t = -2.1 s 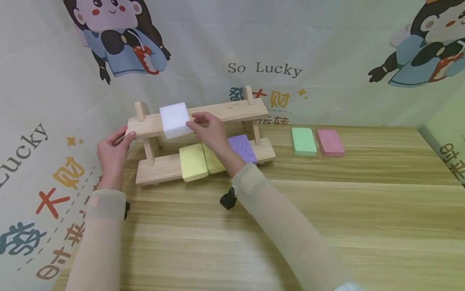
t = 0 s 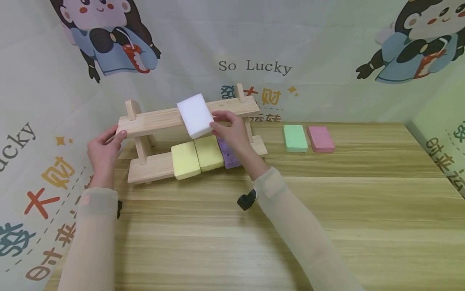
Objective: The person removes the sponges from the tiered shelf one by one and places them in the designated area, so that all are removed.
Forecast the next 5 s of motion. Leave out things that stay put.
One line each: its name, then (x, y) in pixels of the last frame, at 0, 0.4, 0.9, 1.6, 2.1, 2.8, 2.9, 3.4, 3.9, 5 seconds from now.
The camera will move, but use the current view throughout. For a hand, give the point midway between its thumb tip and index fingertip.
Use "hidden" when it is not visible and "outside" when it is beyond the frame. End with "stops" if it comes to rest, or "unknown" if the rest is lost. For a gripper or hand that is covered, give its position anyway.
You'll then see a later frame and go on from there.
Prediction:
white sponge: (196, 116) (203, 116) (213, 115) (226, 111) (238, 108) (256, 103) (259, 102) (270, 98) (280, 97) (309, 102)
right hand: (208, 121) (214, 122) (222, 121) (235, 118) (246, 116) (262, 113) (265, 112) (274, 110) (284, 109) (309, 113)

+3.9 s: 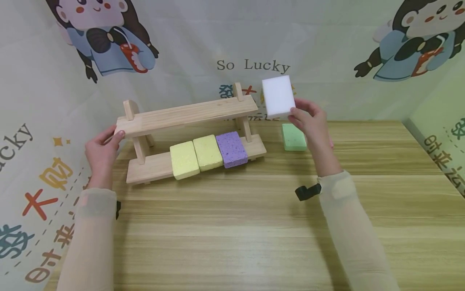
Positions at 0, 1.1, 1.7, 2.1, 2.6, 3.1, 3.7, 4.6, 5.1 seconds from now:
white sponge: (278, 96) (308, 100) (322, 104) (333, 108) (344, 112) (351, 119) (353, 128) (350, 134) (350, 136)
right hand: (282, 108) (308, 111) (322, 116) (331, 119) (340, 123) (348, 128) (350, 134) (348, 141) (347, 142)

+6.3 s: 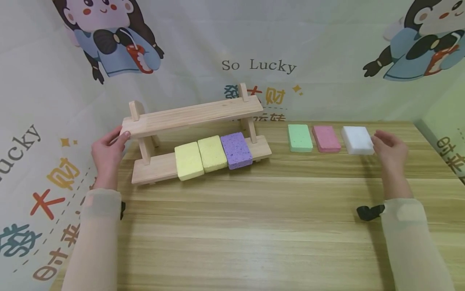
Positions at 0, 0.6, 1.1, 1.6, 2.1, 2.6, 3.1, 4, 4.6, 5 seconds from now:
purple sponge: (236, 150) (236, 150) (236, 150) (236, 150) (236, 150) (236, 150) (236, 150) (241, 150) (250, 149) (261, 149)
right hand: (357, 135) (337, 133) (315, 137) (292, 140) (271, 144) (256, 149) (244, 152) (248, 151) (257, 152) (268, 153)

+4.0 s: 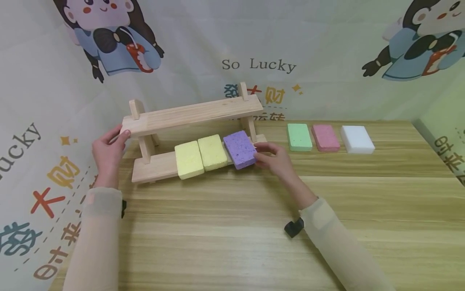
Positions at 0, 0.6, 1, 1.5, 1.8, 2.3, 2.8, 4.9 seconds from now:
purple sponge: (240, 150) (250, 149) (261, 148) (279, 149) (290, 148) (316, 150) (344, 155) hidden
right hand: (248, 150) (257, 151) (268, 152) (284, 153) (294, 154) (318, 156) (343, 162) unknown

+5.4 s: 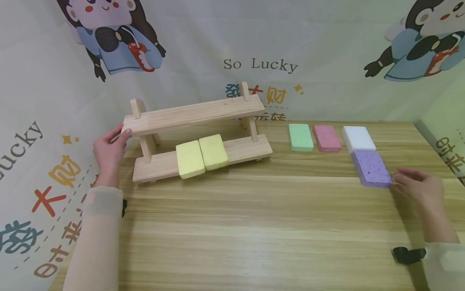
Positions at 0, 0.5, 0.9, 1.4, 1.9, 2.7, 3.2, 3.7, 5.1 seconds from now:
yellow sponge: (214, 151) (214, 151) (214, 151) (214, 151) (214, 151) (214, 151) (214, 151) (214, 151) (262, 146)

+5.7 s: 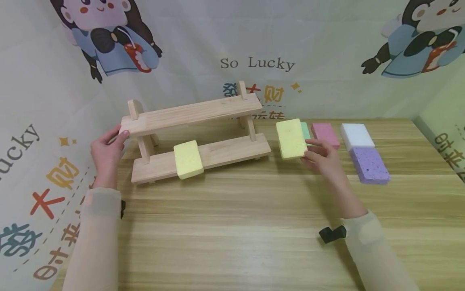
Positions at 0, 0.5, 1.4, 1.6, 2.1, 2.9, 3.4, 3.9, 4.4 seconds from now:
yellow sponge: (291, 139) (315, 143) (331, 159) (331, 160) (333, 162) stops
right hand: (294, 147) (315, 152) (331, 164) (331, 165) (331, 167) (338, 166) (331, 158) (307, 151) (273, 150)

